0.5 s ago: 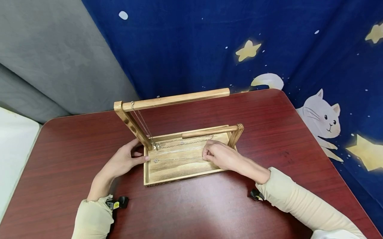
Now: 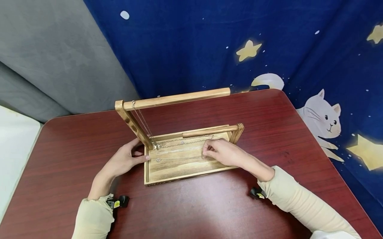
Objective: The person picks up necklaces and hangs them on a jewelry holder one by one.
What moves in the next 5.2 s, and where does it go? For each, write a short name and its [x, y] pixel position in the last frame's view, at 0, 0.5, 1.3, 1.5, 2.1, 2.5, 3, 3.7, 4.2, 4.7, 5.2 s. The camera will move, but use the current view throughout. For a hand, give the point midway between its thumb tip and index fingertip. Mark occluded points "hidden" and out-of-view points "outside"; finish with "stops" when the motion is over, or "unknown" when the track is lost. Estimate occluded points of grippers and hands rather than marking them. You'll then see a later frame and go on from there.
dark thin chain necklace with round pendant: [181, 159] [182, 159] [182, 159] [182, 159] [185, 159] [185, 159] [188, 158] [193, 158] [201, 154] [203, 151] [214, 147]
right hand: [200, 155] [199, 154] [197, 154] [198, 154] [197, 154] [198, 154] [198, 154] [201, 155] [202, 148] [205, 144] [211, 138]

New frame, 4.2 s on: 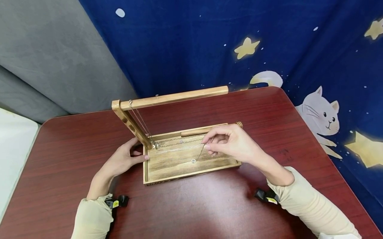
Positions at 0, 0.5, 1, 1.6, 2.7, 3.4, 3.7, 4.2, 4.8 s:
dark thin chain necklace with round pendant: [200, 153] [202, 150] [213, 146] [217, 141] [232, 136] [239, 133] [243, 130] [248, 124] [252, 109]
right hand: [201, 147] [204, 143] [210, 137] [219, 131] [235, 124] [245, 119] [250, 115] [257, 109] [263, 93]

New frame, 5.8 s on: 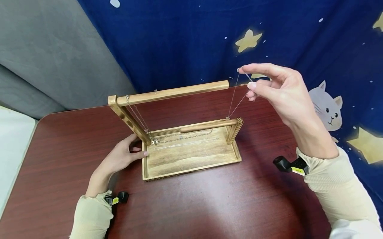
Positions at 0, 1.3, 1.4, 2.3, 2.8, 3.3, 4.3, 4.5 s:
dark thin chain necklace with round pendant: [238, 96] [216, 95] [214, 94] [197, 96] [186, 102] [174, 109] [160, 119] [158, 119]
right hand: [244, 76] [220, 73] [218, 73] [196, 76] [181, 81] [164, 88] [147, 102] [144, 104]

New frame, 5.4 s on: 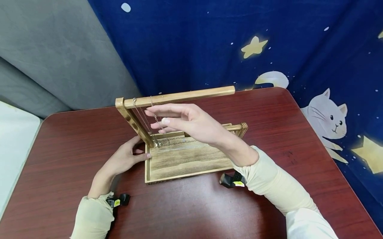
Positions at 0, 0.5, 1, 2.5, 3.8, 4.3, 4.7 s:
right hand: [151, 115] [152, 118] [156, 117] [181, 121] [202, 134] [204, 142] [204, 146]

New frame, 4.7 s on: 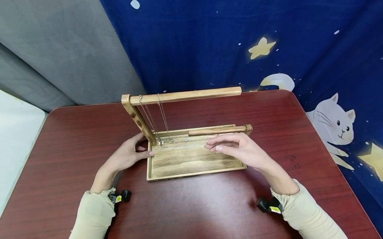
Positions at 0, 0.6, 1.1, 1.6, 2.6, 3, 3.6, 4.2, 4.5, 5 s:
right hand: [208, 146] [208, 148] [206, 147] [204, 145] [201, 143] [200, 144] [200, 144] [200, 146] [201, 147] [202, 149]

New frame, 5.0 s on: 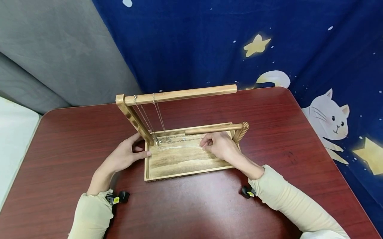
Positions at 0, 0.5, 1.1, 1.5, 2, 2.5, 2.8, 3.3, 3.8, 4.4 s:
bright silver chain necklace: [182, 147] [182, 146] [183, 146] [183, 146] [184, 147] [186, 147] [187, 147] [188, 150] [190, 152] [195, 151]

